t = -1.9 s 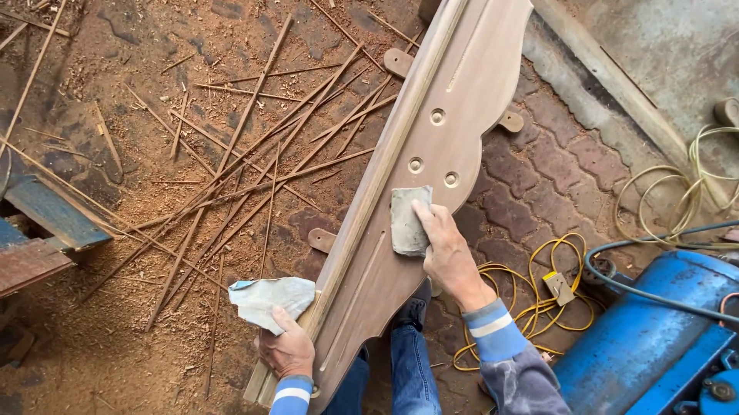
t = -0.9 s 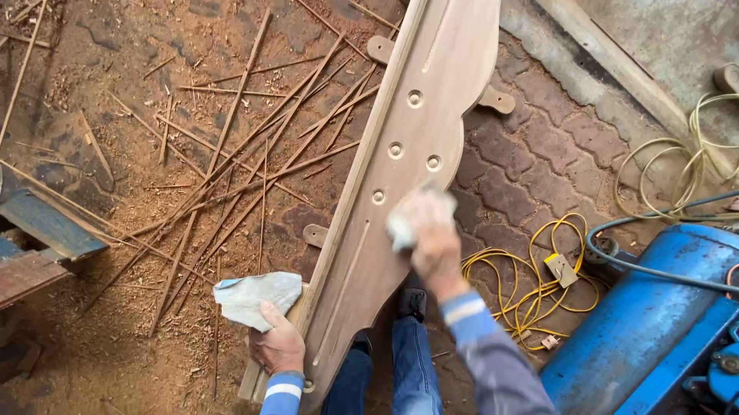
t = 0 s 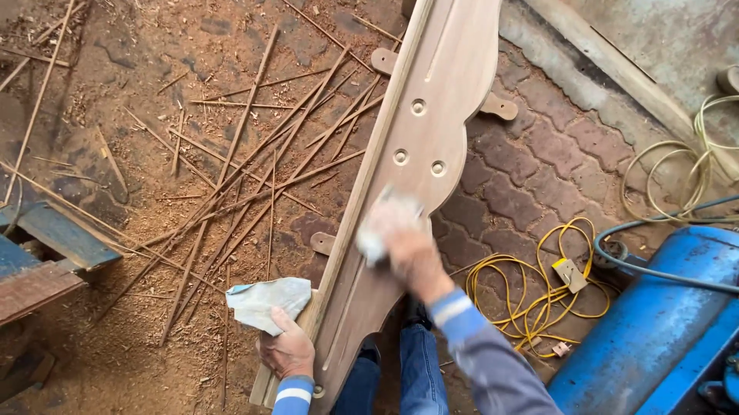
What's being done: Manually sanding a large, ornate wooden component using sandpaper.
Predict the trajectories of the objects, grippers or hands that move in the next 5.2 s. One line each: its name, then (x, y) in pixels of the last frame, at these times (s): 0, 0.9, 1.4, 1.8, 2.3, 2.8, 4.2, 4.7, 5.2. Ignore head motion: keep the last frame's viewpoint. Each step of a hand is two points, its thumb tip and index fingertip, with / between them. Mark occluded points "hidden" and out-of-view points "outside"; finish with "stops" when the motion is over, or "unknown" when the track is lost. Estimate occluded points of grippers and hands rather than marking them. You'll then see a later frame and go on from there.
ornate carved wooden panel: (401, 157) hidden hidden hidden (403, 171) (409, 143) (404, 140) (404, 137) (405, 133)
folded gray sandpaper: (387, 226) (359, 252) (408, 90) (403, 137) (363, 259) (329, 327) (338, 249) (339, 246) (357, 188)
pale blue sandpaper sheet: (268, 302) hidden hidden hidden (285, 323) (260, 320) stops
right hand: (384, 253)/(373, 236) (361, 269)/(345, 240) (391, 114)/(387, 90) (393, 174)/(421, 144) (369, 279)/(355, 246) (336, 335)/(334, 303) (330, 267)/(328, 237) (333, 271)/(327, 242) (350, 204)/(344, 179)

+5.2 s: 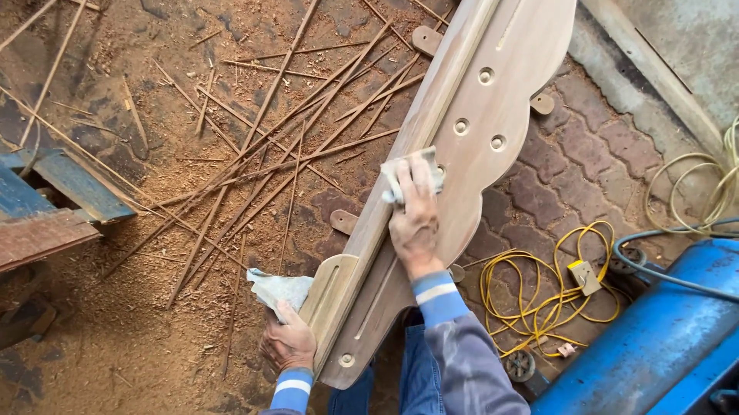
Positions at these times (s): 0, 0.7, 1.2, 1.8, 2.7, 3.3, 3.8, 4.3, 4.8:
folded gray sandpaper: (412, 175) (409, 187) (407, 178) (417, 162) (357, 320) (355, 335) (389, 300) (383, 301) (359, 319)
right hand: (401, 190)/(401, 163) (404, 213)/(404, 173) (399, 197)/(397, 166) (412, 191)/(405, 157) (359, 339)/(347, 311) (357, 356)/(346, 325) (397, 309)/(372, 296) (389, 312)/(373, 295) (362, 343)/(348, 309)

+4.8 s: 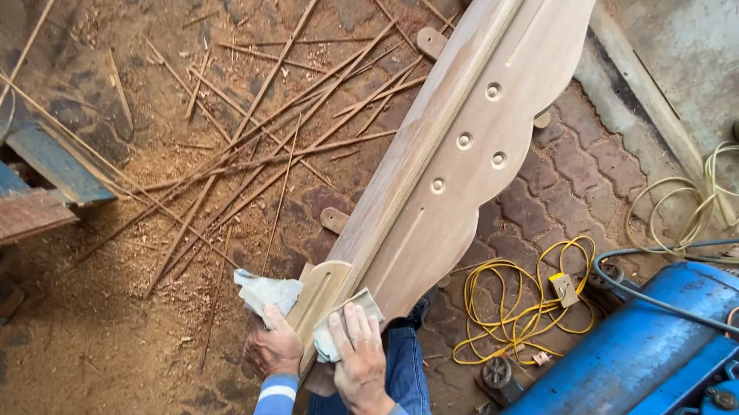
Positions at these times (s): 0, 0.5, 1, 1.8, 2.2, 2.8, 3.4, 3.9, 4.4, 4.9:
ornate carved wooden panel: (454, 141) (449, 156) (454, 150) (467, 130) (466, 140) (460, 135) (468, 136) (463, 135) (457, 132) (472, 134)
folded gray sandpaper: (346, 326) (403, 212) (446, 142) (315, 363) (365, 279) (333, 323) (371, 309) (397, 232) (363, 273) (413, 234)
pale blue sandpaper sheet: (267, 293) (269, 303) (278, 311) (266, 290) (264, 287) (266, 290) (269, 294) (265, 295) (264, 289) (269, 290)
left hand: (270, 305)/(263, 308) (274, 315)/(264, 321) (278, 323)/(273, 326) (264, 299)/(269, 307) (264, 295)/(272, 303) (263, 300)/(267, 302) (266, 304)/(269, 304) (261, 304)/(265, 308) (262, 300)/(262, 293) (265, 301)/(268, 298)
right hand: (347, 351)/(336, 316) (404, 236)/(397, 202) (445, 157)/(441, 122) (312, 379)/(309, 350) (353, 293)/(359, 262) (323, 336)/(330, 307) (369, 328)/(364, 293) (386, 251)/(394, 216) (356, 298)/(350, 269) (404, 264)/(398, 232)

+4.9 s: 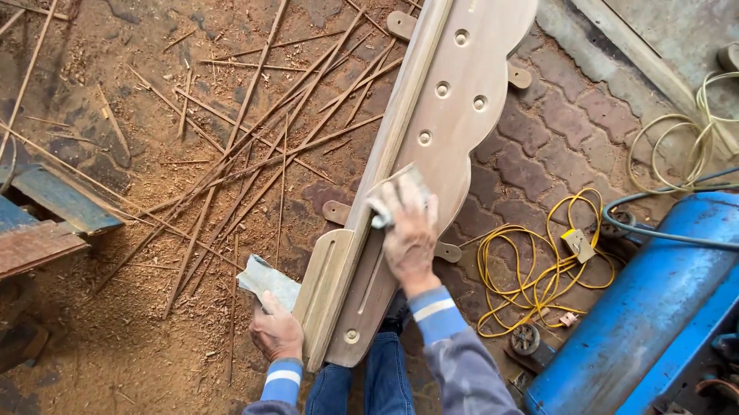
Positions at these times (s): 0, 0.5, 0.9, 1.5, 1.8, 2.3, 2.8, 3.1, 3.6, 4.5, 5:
ornate carved wooden panel: (436, 96) (432, 93) (425, 90) (417, 88) (421, 90) (418, 83) (425, 87) (425, 90) (422, 88) (419, 89) (425, 96)
folded gray sandpaper: (397, 196) (394, 270) (381, 293) (386, 250) (401, 234) (400, 241) (416, 221) (390, 271) (371, 310) (405, 190) (405, 187)
pale blue sandpaper sheet: (268, 282) (270, 285) (273, 286) (278, 288) (285, 291) (285, 292) (283, 294) (283, 294) (282, 294) (276, 295) (272, 297)
left hand: (266, 292)/(268, 292) (269, 294)/(272, 296) (271, 295)/(275, 299) (277, 298)/(280, 301) (284, 299)/(287, 304) (283, 301)/(286, 306) (283, 303)/(287, 307) (283, 303)/(285, 307) (282, 302)/(286, 309) (278, 304)/(277, 306) (273, 307)/(276, 311)
right hand: (394, 227)/(383, 196) (409, 293)/(385, 275) (398, 297)/(384, 289) (401, 249)/(388, 242) (418, 247)/(394, 236) (421, 238)/(401, 239) (424, 217)/(419, 214) (403, 274)/(385, 269) (383, 311)/(370, 306) (424, 181)/(400, 174) (420, 182)/(401, 175)

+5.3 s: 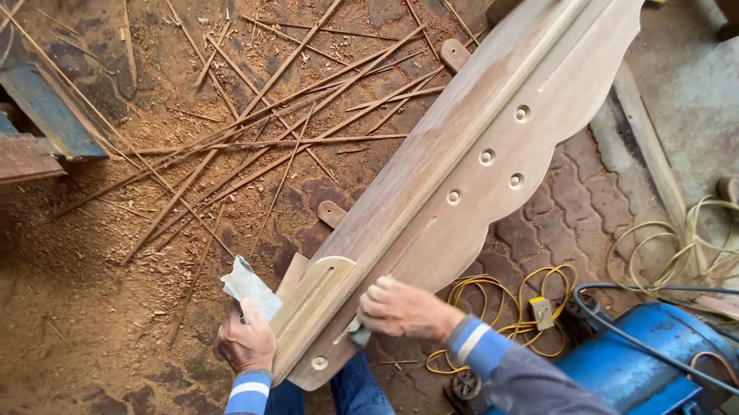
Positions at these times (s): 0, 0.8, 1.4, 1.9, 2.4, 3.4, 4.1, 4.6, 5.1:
ornate carved wooden panel: (473, 150) (468, 153) (465, 153) (472, 143) (475, 146) (458, 147) (472, 145) (449, 145) (423, 149)
folded gray sandpaper: (363, 327) (408, 259) (455, 219) (400, 223) (415, 196) (320, 293) (350, 270) (450, 257) (458, 242)
pale blue sandpaper sheet: (249, 288) (244, 289) (243, 281) (246, 262) (246, 261) (248, 253) (249, 233) (258, 234) (241, 235)
left hand: (248, 298)/(247, 297) (242, 297)/(243, 297) (242, 292)/(240, 293) (245, 274)/(243, 276) (244, 272)/(240, 275) (246, 263)/(248, 268) (249, 246)/(256, 254) (256, 253)/(244, 251) (238, 254)/(228, 252)
right hand: (376, 314)/(375, 306) (422, 258)/(408, 244) (459, 215)/(469, 183) (399, 243)/(401, 216) (409, 215)/(423, 188) (330, 303)/(332, 283) (341, 289)/(358, 265) (429, 275)/(447, 255) (447, 260)/(465, 245)

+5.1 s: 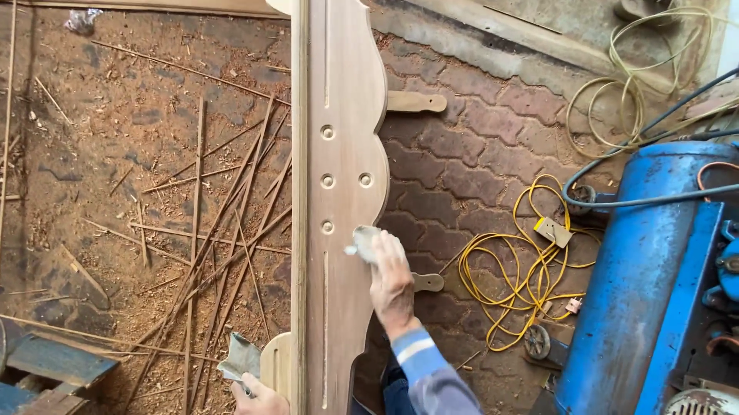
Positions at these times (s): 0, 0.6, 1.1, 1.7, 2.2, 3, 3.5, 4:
ornate carved wooden panel: (329, 181) hidden hidden hidden hidden (353, 209) (356, 203) (350, 203)
folded gray sandpaper: (368, 243) (354, 321) (333, 305) (361, 231) (368, 198) (336, 294) (342, 183) (328, 157)
pale blue sandpaper sheet: (240, 359) hidden hidden hidden hidden (264, 393) (266, 387) (260, 388)
right hand: (374, 263)/(374, 242) (361, 327)/(352, 307) (342, 303)/(331, 282) (368, 237)/(356, 218) (377, 212)/(364, 195) (347, 293)/(330, 270) (358, 195)/(342, 169) (345, 173)/(333, 157)

